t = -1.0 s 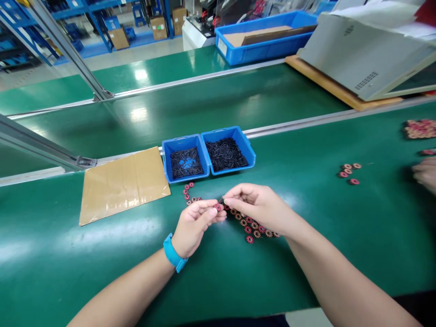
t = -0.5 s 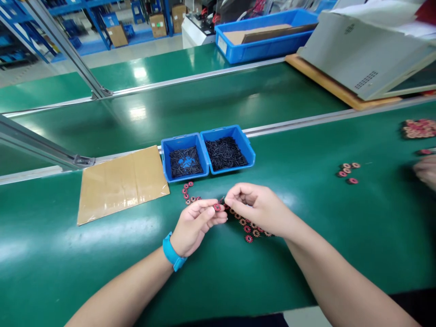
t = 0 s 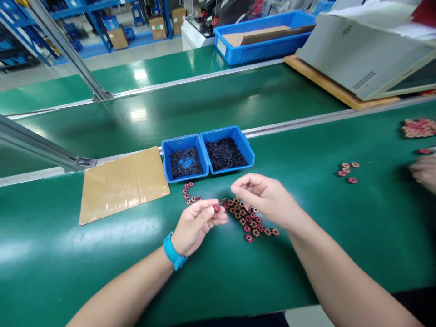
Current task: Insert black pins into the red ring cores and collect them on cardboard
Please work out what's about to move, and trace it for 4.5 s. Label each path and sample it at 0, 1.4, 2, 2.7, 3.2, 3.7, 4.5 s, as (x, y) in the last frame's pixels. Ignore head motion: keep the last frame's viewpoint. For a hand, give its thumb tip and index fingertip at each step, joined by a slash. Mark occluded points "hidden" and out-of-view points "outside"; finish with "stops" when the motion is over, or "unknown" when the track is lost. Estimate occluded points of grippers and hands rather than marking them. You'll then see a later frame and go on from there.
right hand: (231, 190)/(233, 192) (235, 193)/(230, 198) (225, 192)/(227, 193) (223, 193)/(225, 195) (224, 193)/(220, 193) (223, 195)/(218, 198) (224, 198)/(222, 199)

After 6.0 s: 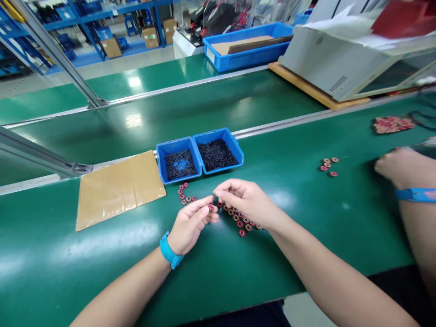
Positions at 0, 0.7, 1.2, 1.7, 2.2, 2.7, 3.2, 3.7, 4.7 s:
red ring core: (212, 208) (189, 212) (187, 203) stops
red ring core: (242, 233) (242, 233) (242, 233) (240, 229) (210, 210) (209, 210) (210, 214) stops
black pin: hidden hidden hidden (211, 148) (214, 168) (220, 187) (217, 205) (216, 206) (214, 206)
left hand: (209, 208)/(213, 198) (190, 215)/(188, 211) (227, 238)/(222, 231) (241, 234)/(240, 232) (210, 213)/(206, 206) (213, 215)/(208, 206) (217, 221)/(213, 211) stops
right hand: (217, 192)/(217, 195) (212, 163)/(211, 162) (213, 152)/(209, 153) (213, 147)/(211, 149) (211, 165)/(214, 165) (216, 185)/(223, 185) (211, 196)/(219, 194) (211, 197)/(218, 196) (214, 197)/(221, 197)

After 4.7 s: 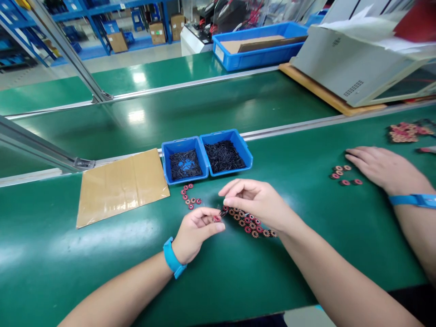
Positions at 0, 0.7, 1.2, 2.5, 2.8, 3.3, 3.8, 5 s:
red ring core: (216, 219) (214, 217) (214, 215) (216, 218) (215, 219) (190, 214) hidden hidden
left hand: (225, 227)/(219, 216) (226, 225)/(218, 214) (222, 222)/(217, 209) (224, 225)/(218, 215) (224, 226)/(218, 215) (194, 219)/(185, 211) (199, 200)/(184, 199) (217, 211)/(217, 203)
right hand: (223, 201)/(230, 202) (226, 209)/(221, 215) (223, 212)/(220, 220) (232, 210)/(225, 205) (228, 205)/(228, 210) (236, 182)/(239, 179) (236, 182)/(238, 181) (255, 171)/(257, 169)

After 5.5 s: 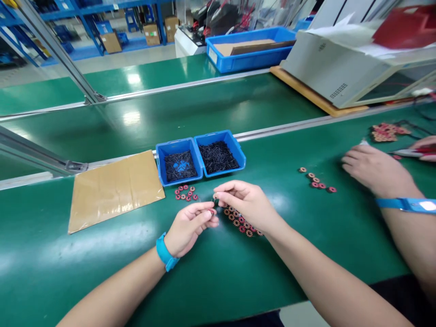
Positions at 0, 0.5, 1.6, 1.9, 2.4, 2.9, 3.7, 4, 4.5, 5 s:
right hand: (216, 195)/(216, 192) (216, 195)/(216, 192) (216, 194)/(216, 192) (215, 195)/(216, 193) (216, 194)/(216, 193) (216, 196)/(215, 194) (218, 197)/(211, 191) (217, 199)/(212, 198) (217, 201)/(217, 206) (220, 204)/(210, 205)

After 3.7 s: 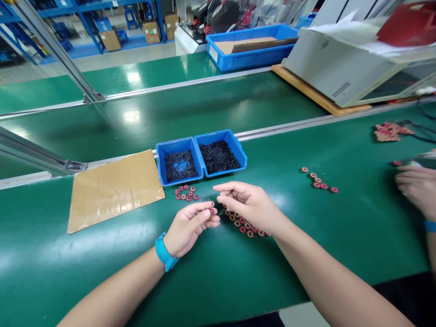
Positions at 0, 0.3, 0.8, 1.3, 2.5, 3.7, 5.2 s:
black pin: hidden hidden hidden hidden hidden (218, 204) (217, 213)
left hand: (211, 213)/(213, 205) (211, 212)/(213, 206) (211, 213)/(214, 205) (208, 209)/(213, 202) (207, 215)/(204, 211) (212, 216)/(213, 207) (212, 215)/(210, 214)
right hand: (219, 199)/(212, 192) (218, 200)/(213, 199) (218, 202)/(218, 207) (221, 205)/(211, 207) (243, 169)/(243, 164) (219, 196)/(220, 195) (228, 207)/(223, 216)

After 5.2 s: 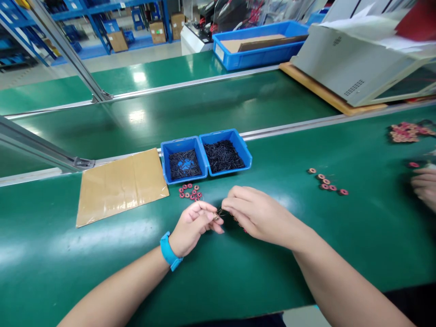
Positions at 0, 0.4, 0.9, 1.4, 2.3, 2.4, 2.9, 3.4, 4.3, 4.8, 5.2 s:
red ring core: (217, 216) (221, 208) (220, 215) (218, 214) (218, 212) (218, 212) (218, 213) (218, 212) (214, 211) (217, 221) (191, 210)
left hand: (216, 213)/(214, 212) (219, 220)/(216, 202) (223, 221)/(221, 212) (221, 219)/(218, 208) (220, 218)/(217, 209) (220, 217)/(216, 209) (220, 217)/(218, 210) (220, 217)/(219, 208) (217, 214)/(218, 203) (224, 228)/(223, 218) (196, 214)/(187, 209)
right hand: (232, 206)/(227, 215) (232, 208)/(228, 216) (238, 198)/(232, 205) (222, 196)/(225, 196) (223, 197)/(219, 202) (225, 194)/(220, 197) (222, 201)/(220, 206) (225, 203)/(220, 200) (221, 208)/(209, 209) (224, 162)/(220, 157) (222, 159)/(218, 160)

